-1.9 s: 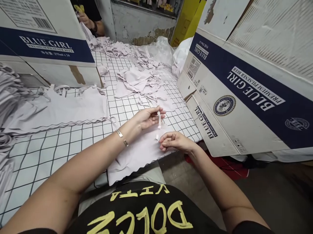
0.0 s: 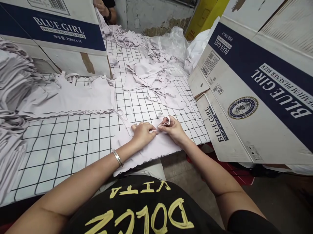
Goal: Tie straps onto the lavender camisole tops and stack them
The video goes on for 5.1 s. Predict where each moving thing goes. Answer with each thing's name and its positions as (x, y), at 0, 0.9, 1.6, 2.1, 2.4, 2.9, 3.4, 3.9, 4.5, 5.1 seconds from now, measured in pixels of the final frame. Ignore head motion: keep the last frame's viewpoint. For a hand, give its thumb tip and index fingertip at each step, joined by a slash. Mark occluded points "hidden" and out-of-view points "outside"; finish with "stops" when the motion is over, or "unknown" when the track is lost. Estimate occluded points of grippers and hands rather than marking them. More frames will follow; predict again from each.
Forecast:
lavender camisole top: (149, 146) (152, 147) (133, 153) (27, 49) (42, 80) (55, 91) stops
lavender camisole top: hidden hidden hidden hidden hidden (146, 73) (150, 79) (151, 63) (155, 76) (137, 92)
left hand: (158, 131)/(157, 134) (159, 134)/(158, 133) (98, 139)/(88, 139) unknown
right hand: (160, 128)/(165, 124) (160, 128)/(160, 124) (180, 122)/(182, 121) (111, 76)/(111, 73) (109, 99)/(110, 97) (134, 85)/(138, 84) (157, 100)/(159, 98) (153, 39)/(159, 38) (189, 80)/(195, 73) (159, 96)/(162, 82)

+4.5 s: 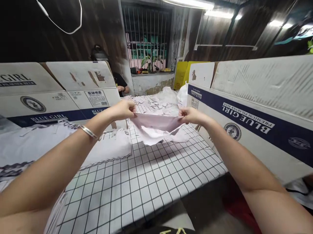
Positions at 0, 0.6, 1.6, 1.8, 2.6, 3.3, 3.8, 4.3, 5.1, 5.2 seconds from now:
lavender camisole top: (156, 126) (147, 139) (161, 124) (165, 168) (164, 176) (164, 176) (164, 178) (160, 181) (161, 184) (160, 184)
left hand: (134, 116)/(133, 114) (146, 119)/(150, 116) (130, 135)/(130, 136) (133, 184)/(134, 189) (145, 143)/(146, 143) (154, 145)/(162, 142) (146, 173)/(143, 161) (148, 173)/(146, 171) (154, 173)/(154, 178) (154, 173)/(154, 177)
right hand: (180, 122)/(182, 118) (162, 138)/(162, 128) (190, 129)/(192, 126) (198, 166)/(196, 163) (163, 202)/(156, 179) (162, 154)/(158, 151) (164, 153)/(166, 153) (161, 157)/(163, 157) (152, 169)/(154, 170) (152, 169)/(155, 170)

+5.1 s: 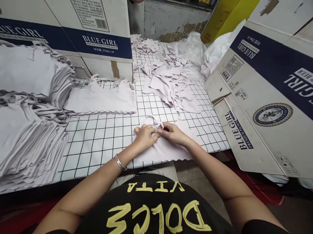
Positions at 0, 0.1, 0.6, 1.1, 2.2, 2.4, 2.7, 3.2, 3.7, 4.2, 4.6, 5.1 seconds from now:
lavender camisole top: (164, 146) (164, 145) (163, 146) (162, 142) (161, 142) (164, 142) (174, 146) (171, 145) (172, 142) (170, 143) stops
left hand: (158, 135)/(157, 138) (158, 134)/(157, 137) (158, 133)/(157, 137) (143, 163)/(144, 144) (178, 108)/(178, 109) (187, 89)/(183, 88) (198, 115)/(198, 116) unknown
right hand: (159, 131)/(160, 132) (159, 131)/(160, 132) (161, 133)/(165, 133) (148, 107)/(149, 105) (171, 137)/(171, 136) (172, 135)/(171, 132) (200, 115)/(183, 118) (198, 145)/(194, 149) (194, 128)/(190, 129) (187, 129)/(186, 127) (177, 130)/(181, 127) (175, 131)/(182, 129)

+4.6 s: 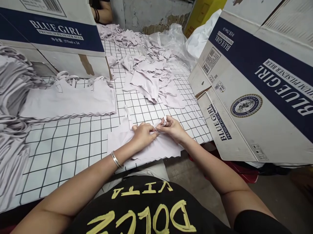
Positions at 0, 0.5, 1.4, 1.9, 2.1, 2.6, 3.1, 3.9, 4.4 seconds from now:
lavender camisole top: (151, 145) (149, 145) (146, 145) (111, 133) (14, 36) (60, 90) (86, 97) stops
lavender camisole top: hidden hidden hidden hidden hidden hidden (146, 78) (151, 94) (163, 110)
left hand: (159, 133)/(156, 136) (159, 132)/(155, 136) (124, 144)/(115, 145) (76, 123)/(75, 120) (20, 65)/(28, 61) (58, 103)/(55, 100) (107, 83)/(109, 84) (147, 81)/(149, 80) (143, 87)/(131, 89)
right hand: (158, 128)/(164, 124) (157, 130)/(165, 126) (172, 135)/(181, 136) (171, 111)/(175, 108) (139, 61)/(146, 57) (106, 103)/(112, 99) (143, 89)/(147, 88) (149, 79)/(153, 79) (176, 81)/(176, 79)

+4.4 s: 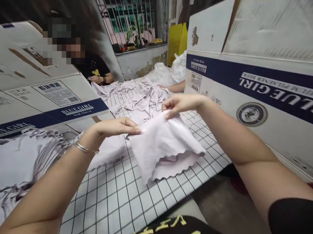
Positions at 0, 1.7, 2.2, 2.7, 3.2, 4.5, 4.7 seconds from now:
lavender camisole top: (164, 148) (149, 131) (154, 158) (159, 156) (160, 154) (164, 182) (165, 179)
left hand: (140, 133)/(131, 137) (108, 113)/(109, 110) (193, 169)/(194, 166) (143, 180)/(144, 182) (138, 180)/(140, 180) (146, 167)/(147, 168) (152, 187)/(151, 180)
right hand: (166, 119)/(167, 115) (188, 136)/(191, 130) (145, 232)/(152, 220) (185, 151)/(185, 152) (191, 154)/(189, 153) (136, 147)/(145, 147) (132, 145)/(136, 142)

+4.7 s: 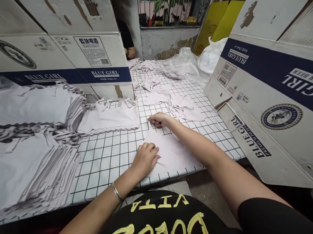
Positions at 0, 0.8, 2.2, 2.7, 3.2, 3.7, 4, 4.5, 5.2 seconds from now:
left hand: (159, 157)/(159, 153) (153, 155)/(159, 153) (162, 143)/(157, 144) (160, 147)/(158, 150) (161, 147)/(157, 152) (161, 147)/(156, 152) (160, 148)/(157, 152) (159, 154)/(151, 145) (175, 121)/(176, 122)
right hand: (147, 121)/(151, 119) (142, 108)/(143, 108) (167, 145)/(165, 145) (161, 141)/(165, 136) (156, 145)/(163, 139) (156, 146)/(162, 139) (158, 146)/(160, 141) (142, 121)/(144, 119) (177, 123)/(182, 124)

